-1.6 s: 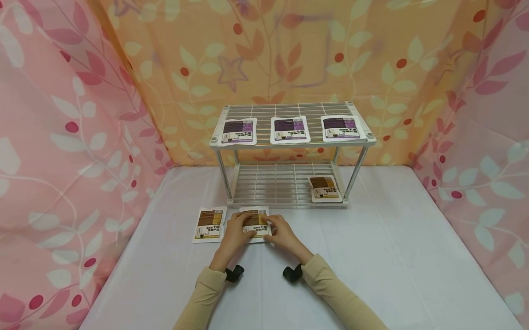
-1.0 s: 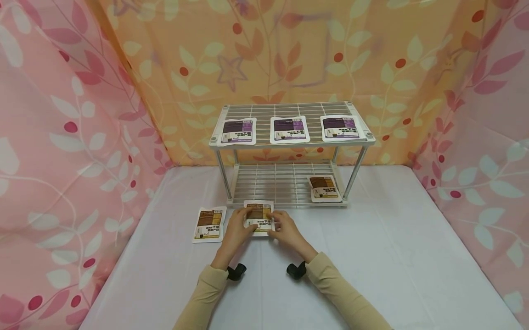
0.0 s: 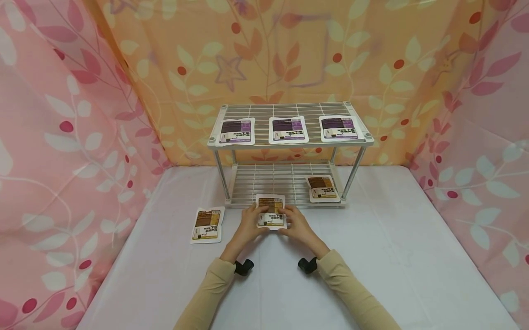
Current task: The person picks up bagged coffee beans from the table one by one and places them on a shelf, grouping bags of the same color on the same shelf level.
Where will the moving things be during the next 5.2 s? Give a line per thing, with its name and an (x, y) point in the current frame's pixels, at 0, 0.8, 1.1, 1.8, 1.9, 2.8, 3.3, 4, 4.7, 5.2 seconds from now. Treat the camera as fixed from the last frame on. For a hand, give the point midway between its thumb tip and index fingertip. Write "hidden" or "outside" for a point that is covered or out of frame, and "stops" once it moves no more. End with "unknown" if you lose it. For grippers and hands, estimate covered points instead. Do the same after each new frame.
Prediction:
brown and white coffee bean bag: (271, 212) (279, 207) (280, 205) (283, 198) (283, 197) (284, 191) stops
left hand: (267, 220) (271, 217) (273, 215) (277, 207) (278, 206) (279, 200) (279, 198) (280, 197) (278, 199) (273, 203)
right hand: (278, 221) (286, 217) (288, 215) (291, 208) (291, 207) (291, 199) (292, 199) (292, 198) (288, 200) (282, 202)

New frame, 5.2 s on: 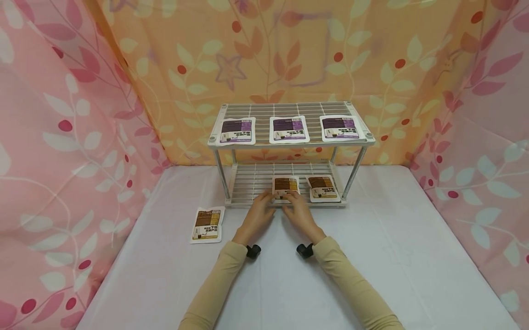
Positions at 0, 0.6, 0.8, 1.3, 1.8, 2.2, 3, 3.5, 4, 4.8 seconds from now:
left hand: (274, 203) (264, 208) (261, 210) (253, 214) (242, 215) (231, 216) (207, 217) (200, 222) (200, 225) (205, 228)
right hand: (282, 201) (269, 207) (265, 209) (257, 215) (249, 217) (244, 218) (228, 226) (219, 234) (216, 236) (222, 234)

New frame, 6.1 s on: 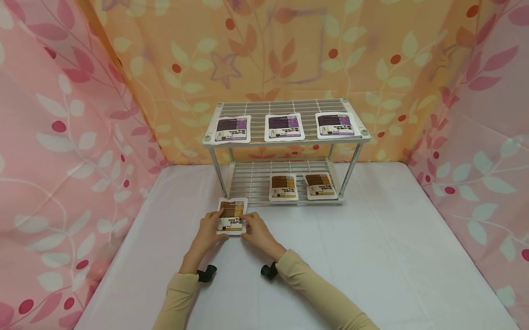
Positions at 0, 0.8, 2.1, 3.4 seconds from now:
brown and white coffee bean bag: (232, 216) (239, 214) (243, 199) (245, 189)
left hand: (223, 224) (231, 222) (235, 209) (239, 198)
right hand: (239, 227) (247, 224) (251, 208) (252, 199)

